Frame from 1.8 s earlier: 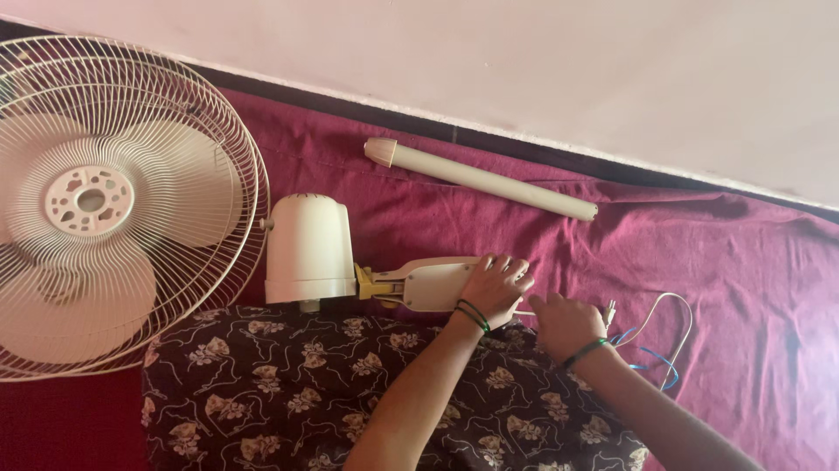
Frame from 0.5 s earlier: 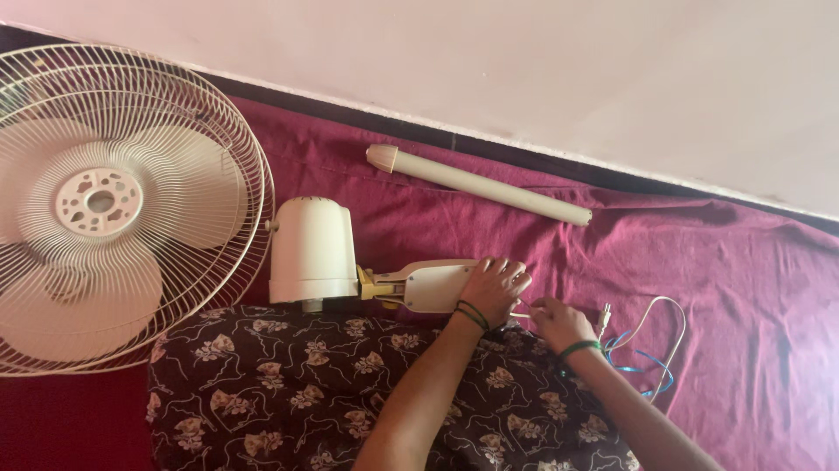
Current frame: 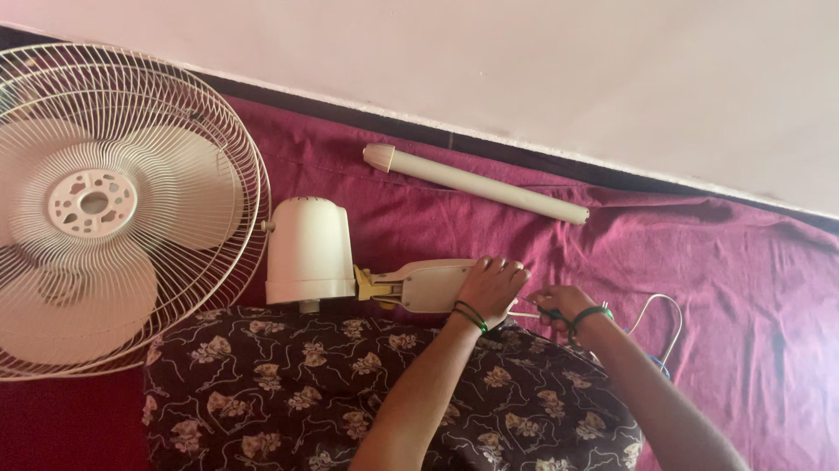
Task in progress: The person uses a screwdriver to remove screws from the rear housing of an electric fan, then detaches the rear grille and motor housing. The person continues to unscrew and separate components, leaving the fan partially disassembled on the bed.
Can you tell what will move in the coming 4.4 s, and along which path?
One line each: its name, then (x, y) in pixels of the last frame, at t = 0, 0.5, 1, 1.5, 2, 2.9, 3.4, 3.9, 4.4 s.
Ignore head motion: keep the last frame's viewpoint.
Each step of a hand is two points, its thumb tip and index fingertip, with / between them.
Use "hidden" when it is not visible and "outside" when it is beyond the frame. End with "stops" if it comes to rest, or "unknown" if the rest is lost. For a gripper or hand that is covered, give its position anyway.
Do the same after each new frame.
cream fan motor housing with neck: (357, 271) (342, 302) (306, 338) (306, 338) (323, 314) (367, 306) (385, 283) (372, 275) (361, 284)
green-handled screwdriver: (548, 313) (555, 306) (534, 280) (513, 273) (522, 282) (522, 282) (522, 282) (519, 267) hidden
left hand: (513, 290)/(525, 271) (479, 309)/(490, 268) (429, 342)/(438, 332) (406, 369)/(405, 355) (317, 271)/(312, 269) (324, 301)/(272, 251) (329, 272)/(276, 244) (328, 233)/(302, 219) (333, 236)/(322, 215)
right hand: (537, 298)/(527, 296) (553, 288)/(547, 285) (532, 275)/(531, 260) (523, 262)/(529, 251) (481, 272)/(499, 249) (528, 247)/(532, 239) (516, 227)/(522, 208) (488, 268)/(507, 265) (442, 309)/(446, 312)

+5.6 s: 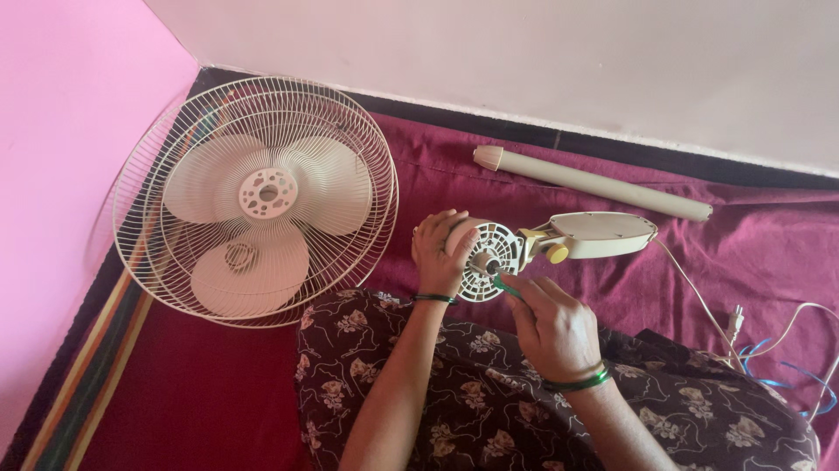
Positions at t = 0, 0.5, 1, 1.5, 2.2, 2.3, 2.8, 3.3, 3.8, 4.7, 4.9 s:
green-handled screwdriver: (499, 283) (502, 279) (497, 280) (492, 274) (504, 282) (501, 281) (521, 317) (509, 313) (515, 309) (530, 309) (551, 294)
right hand: (514, 293)/(506, 274) (514, 305)/(493, 272) (504, 283)/(495, 271) (490, 293)/(485, 279) (506, 284)/(495, 278) (508, 288)/(496, 279) (523, 321)/(515, 298) (518, 317)/(506, 298) (523, 326)/(502, 296) (537, 305)/(525, 297) (545, 303)/(547, 281)

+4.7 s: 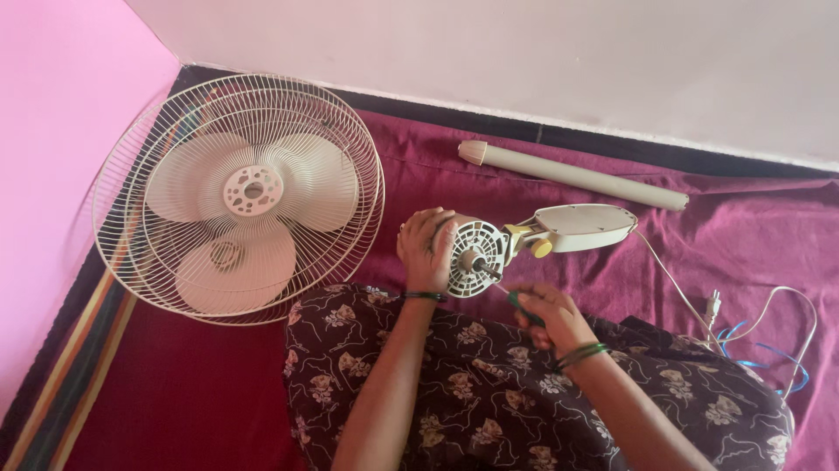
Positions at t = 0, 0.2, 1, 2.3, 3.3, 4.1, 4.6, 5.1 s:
green-handled screwdriver: (516, 302) (533, 287) (535, 280) (527, 272) (509, 259) (500, 258) (508, 254) (493, 270)
right hand: (524, 299)/(513, 292) (532, 297)/(534, 275) (534, 280)/(536, 271) (530, 280)/(526, 268) (508, 264)/(508, 249) (508, 265)/(502, 246) (514, 257)/(506, 250) (486, 286)/(470, 267)

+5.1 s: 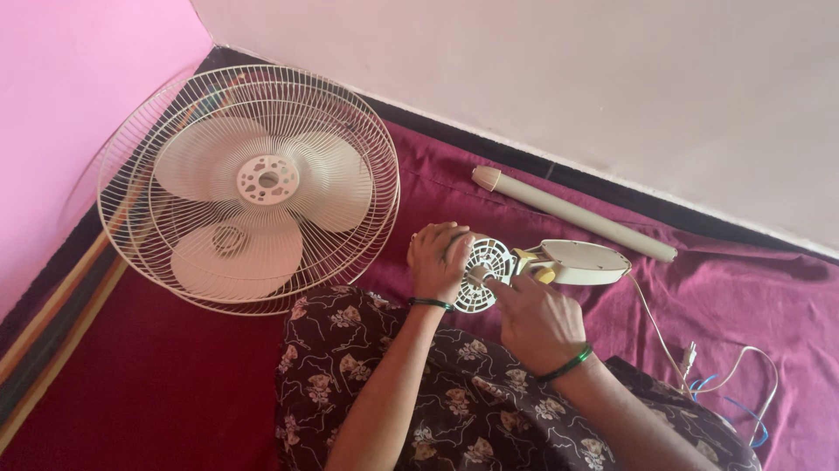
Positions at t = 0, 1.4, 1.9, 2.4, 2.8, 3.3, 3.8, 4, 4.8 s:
green-handled screwdriver: (509, 284) (505, 284) (504, 284) (503, 287) (494, 292) (500, 292) (532, 322) (521, 334) (510, 321)
right hand: (501, 299)/(486, 278) (502, 302)/(488, 281) (505, 303)/(490, 281) (504, 304)/(486, 279) (494, 299)/(487, 279) (503, 288)/(490, 288) (538, 326)/(527, 312) (520, 339)/(519, 318) (510, 323)/(507, 310)

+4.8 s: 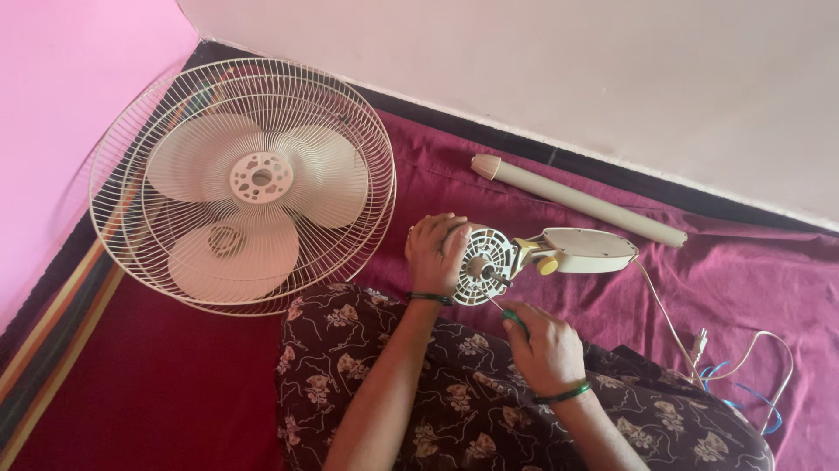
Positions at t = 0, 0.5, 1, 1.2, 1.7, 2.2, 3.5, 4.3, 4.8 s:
green-handled screwdriver: (509, 315) (501, 308) (510, 322) (523, 315) (531, 287) (530, 287) (525, 264) (518, 259) (523, 270)
right hand: (508, 318)/(505, 304) (504, 321)/(497, 303) (520, 315)/(504, 309) (531, 311)/(519, 304) (528, 292)/(525, 273) (530, 292)/(524, 279) (526, 269)/(514, 250) (517, 265)/(503, 246) (529, 267)/(514, 266)

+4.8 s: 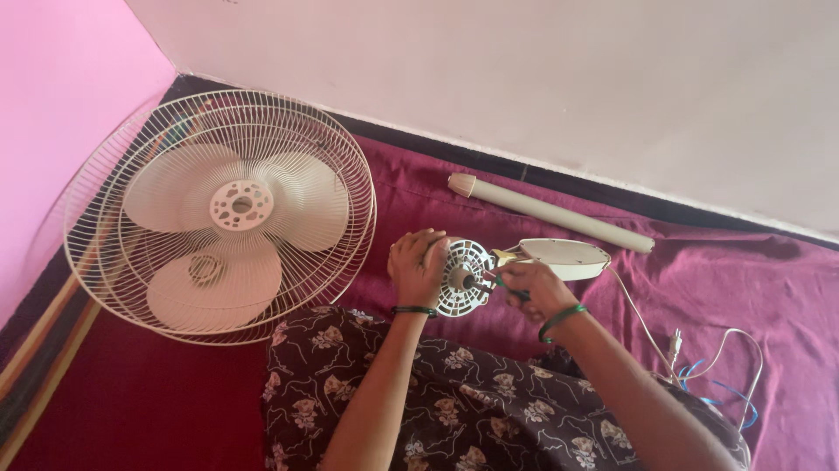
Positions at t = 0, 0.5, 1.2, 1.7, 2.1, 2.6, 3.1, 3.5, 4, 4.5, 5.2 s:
cream fan motor housing with neck: (486, 268) (490, 271) (485, 283) (516, 269) (606, 273) (636, 268) (631, 252) (625, 228) (626, 226) (619, 225) (613, 224)
left hand: (444, 242)/(442, 235) (444, 246)/(442, 238) (404, 257)/(420, 266) (528, 273)/(473, 181) (736, 268)/(658, 152) (741, 267)/(662, 160) (723, 205)/(638, 118) (618, 280)/(594, 191) (590, 282)/(567, 265) (581, 259)/(546, 278) (559, 257)/(544, 285)
right hand: (510, 280)/(496, 280) (579, 337)/(570, 326) (533, 289)/(552, 249) (541, 289)/(560, 258) (525, 310)/(532, 292) (738, 302)/(757, 224) (716, 211)/(712, 168) (699, 183)/(697, 144) (693, 180)/(690, 144) (686, 180)/(685, 145) (684, 178)/(682, 142)

